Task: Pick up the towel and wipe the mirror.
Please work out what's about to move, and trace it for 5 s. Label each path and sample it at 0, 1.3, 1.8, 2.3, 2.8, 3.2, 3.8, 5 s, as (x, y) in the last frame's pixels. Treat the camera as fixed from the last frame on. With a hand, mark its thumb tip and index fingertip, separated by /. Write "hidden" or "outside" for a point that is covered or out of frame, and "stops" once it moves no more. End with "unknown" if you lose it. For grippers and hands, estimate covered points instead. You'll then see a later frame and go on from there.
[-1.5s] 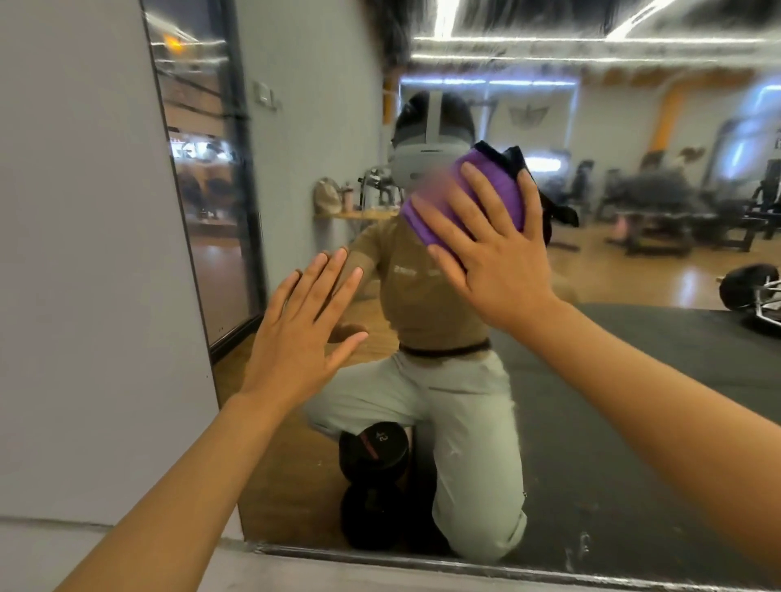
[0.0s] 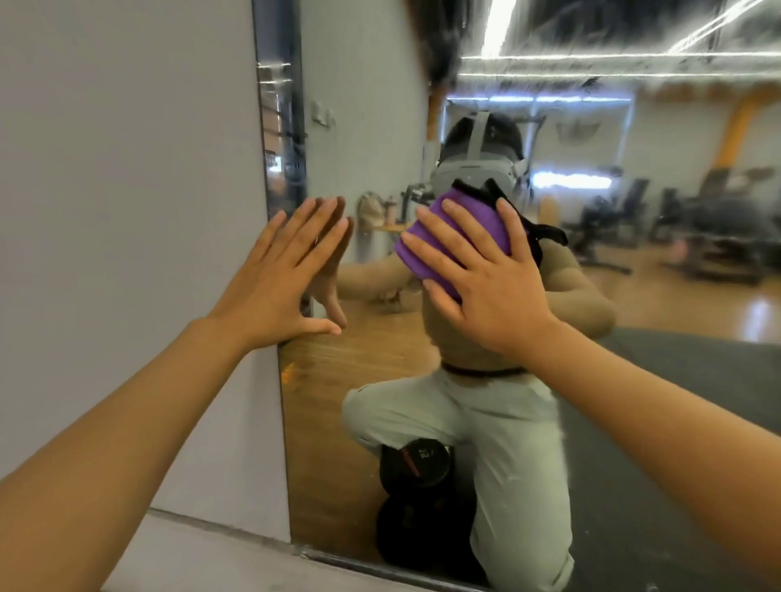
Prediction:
purple and black towel: (466, 238) (366, 280) (323, 394) (321, 359) (344, 356) (330, 428) (314, 457) (424, 345)
left hand: (344, 327)/(341, 214) (304, 231)/(317, 180) (309, 240)/(317, 181) (320, 253)/(317, 183) (337, 288)/(316, 187) (330, 288)/(310, 210) (339, 326)/(307, 257) (362, 343)/(306, 260)
right hand: (428, 270)/(413, 223) (342, 315)/(319, 275) (315, 433)/(286, 404) (307, 399)/(276, 362) (325, 391)/(302, 352) (336, 487)/(305, 452) (309, 490)/(276, 459) (395, 358)/(403, 314)

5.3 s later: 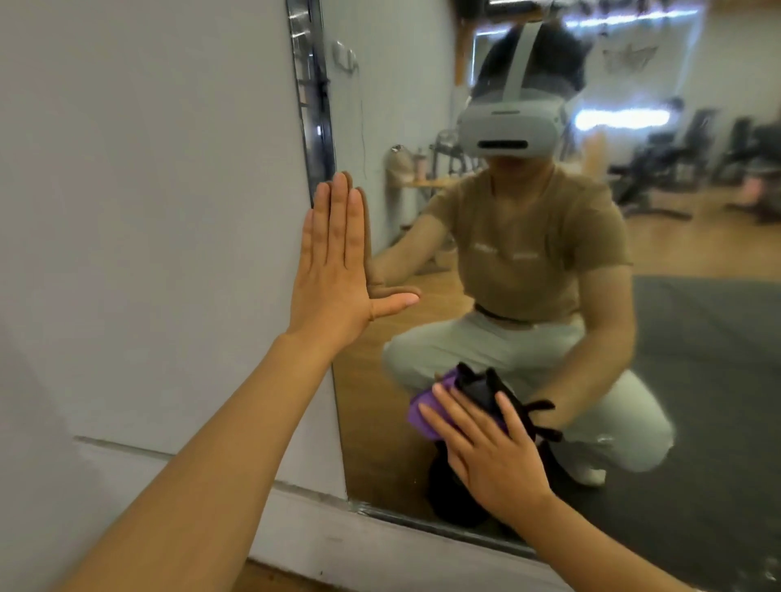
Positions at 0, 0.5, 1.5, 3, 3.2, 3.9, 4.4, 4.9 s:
purple and black towel: (466, 406) (524, 322) (535, 487) (635, 473) (676, 418) (703, 420) (664, 475) (696, 527)
left hand: (424, 285)/(343, 186) (413, 337)/(386, 288) (446, 399)/(397, 358) (469, 405)/(407, 363) stops
right hand: (451, 437)/(427, 393) (500, 338)/(503, 290) (514, 508)/(511, 471) (593, 477)/(625, 442) (623, 419)/(680, 385) (655, 414)/(704, 377) (628, 480)/(648, 437) (657, 530)/(677, 488)

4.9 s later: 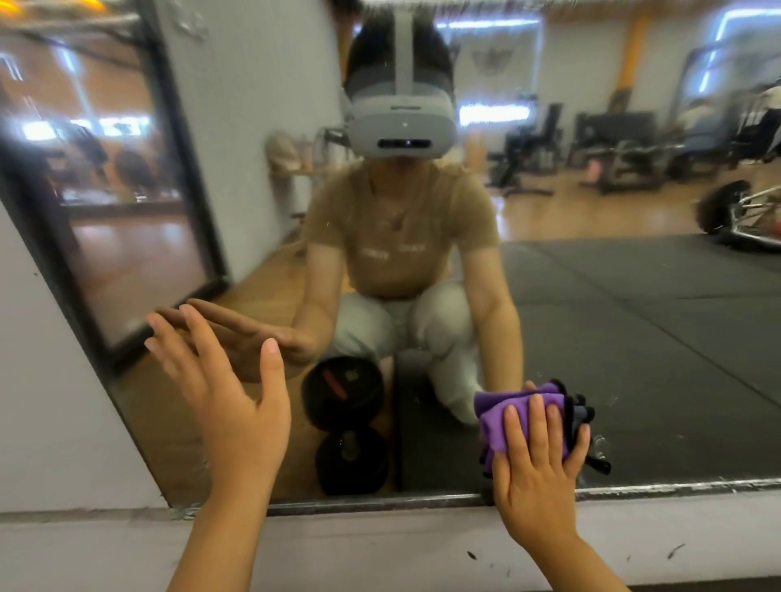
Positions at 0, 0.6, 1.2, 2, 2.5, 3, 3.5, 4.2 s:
purple and black towel: (530, 424) (545, 361) (551, 384) (477, 363) (459, 455) (410, 467) (404, 360) (381, 346)
left hand: (269, 340)/(175, 304) (267, 342)/(179, 306) (270, 345)/(192, 310) (269, 349)/(195, 312) (271, 350)/(194, 313) (268, 353)/(193, 313) (268, 361)/(195, 314) (255, 384)/(197, 322)
right hand: (499, 438)/(510, 389) (513, 378)/(535, 327) (520, 393)/(546, 347) (445, 379)/(463, 333) (440, 479)/(433, 432) (404, 504)/(377, 460) (371, 383)/(378, 335) (351, 367)/(354, 318)

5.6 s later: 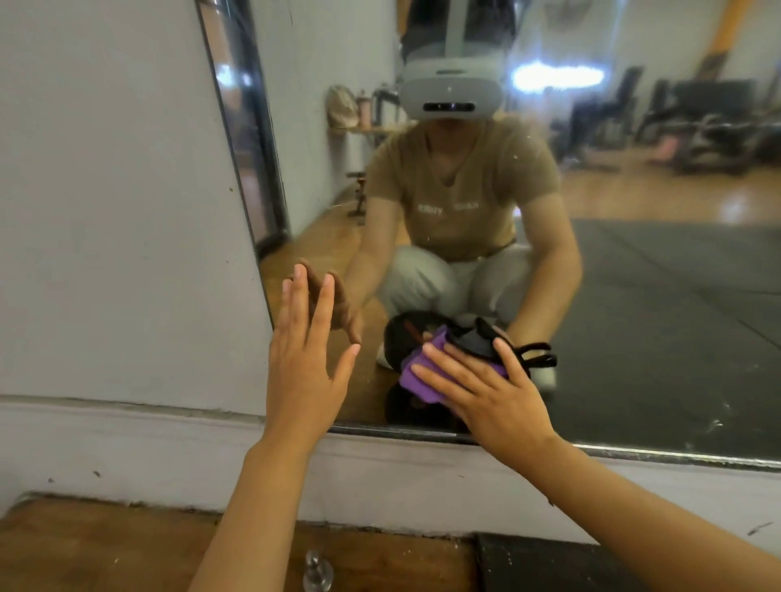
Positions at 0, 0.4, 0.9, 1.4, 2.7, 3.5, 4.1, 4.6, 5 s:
purple and black towel: (454, 364) (403, 335) (421, 257) (376, 397) (324, 376) (427, 391) (521, 342) (562, 378) (605, 377)
left hand: (353, 343)/(321, 274) (306, 357)/(312, 284) (283, 303)/(277, 233) (292, 280)/(283, 210) (282, 271)/(278, 215) (326, 292)/(282, 227) (414, 297)/(390, 230) (439, 320)/(409, 256) (465, 320)/(452, 257)
right hand: (449, 390)/(420, 355) (402, 370)/(371, 328) (402, 287)/(381, 237) (387, 425)/(338, 402) (323, 409)/(283, 375) (450, 413)/(395, 388) (521, 368)/(488, 335) (550, 401)/(536, 366) (572, 407)/(589, 361)

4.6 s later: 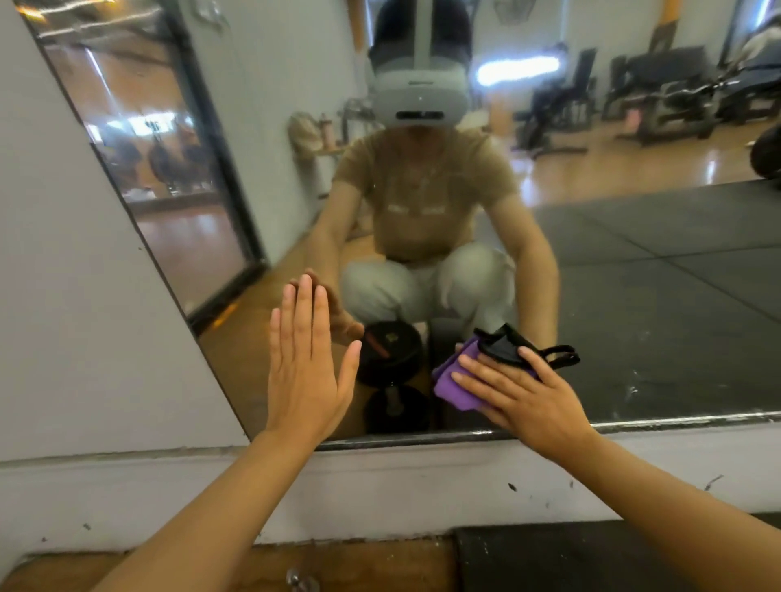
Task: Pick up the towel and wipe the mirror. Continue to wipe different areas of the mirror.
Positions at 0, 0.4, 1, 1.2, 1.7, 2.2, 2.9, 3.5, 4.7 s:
purple and black towel: (484, 370) (522, 363) (519, 369) (525, 350) outside outside hidden hidden hidden
left hand: (353, 335)/(313, 282) (381, 331)/(354, 277) (391, 345)/(379, 300) (400, 329)/(392, 303) outside unknown
right hand: (480, 393)/(456, 363) (500, 395)/(503, 351) (521, 378)/(497, 352) (532, 375)/(506, 336) (686, 32)/outside unknown

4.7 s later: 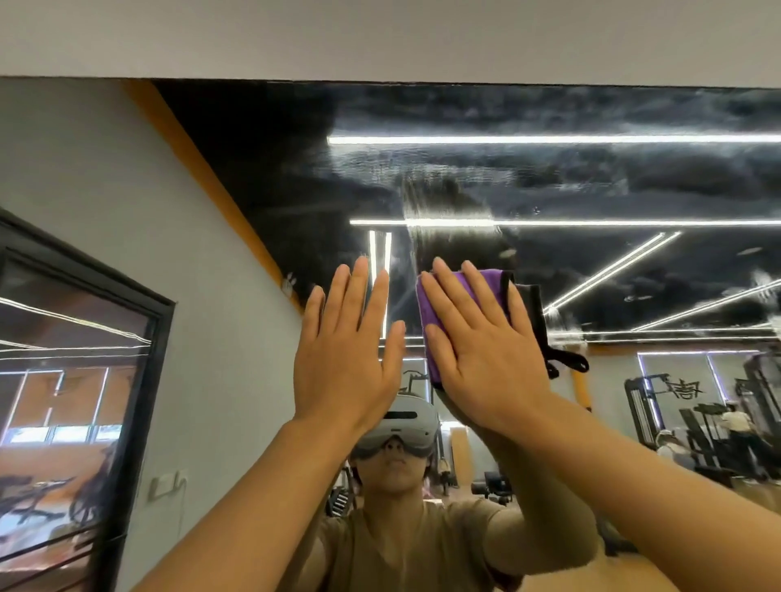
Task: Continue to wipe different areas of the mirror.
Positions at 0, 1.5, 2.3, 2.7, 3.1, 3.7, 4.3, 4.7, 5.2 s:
purple and black towel: (473, 320) (564, 304) (602, 274) (622, 270) (636, 239) (698, 304) (753, 312) (726, 200) outside
left hand: (400, 320)/(379, 269) (466, 319)/(405, 263) (524, 311)/(459, 260) (550, 307)/(457, 261) (547, 307)/(494, 253) (584, 298)/(528, 248) (608, 297)/(526, 249) (630, 290)/(557, 237) (638, 286)/(570, 246)
right hand: (429, 327)/(425, 281) (533, 300)/(520, 250) (575, 272)/(557, 225) (595, 271)/(575, 224) (611, 230)/(595, 188) (670, 311)/(640, 262) (729, 319)/(692, 274) (705, 190)/(691, 154) (773, 285)/(734, 240)

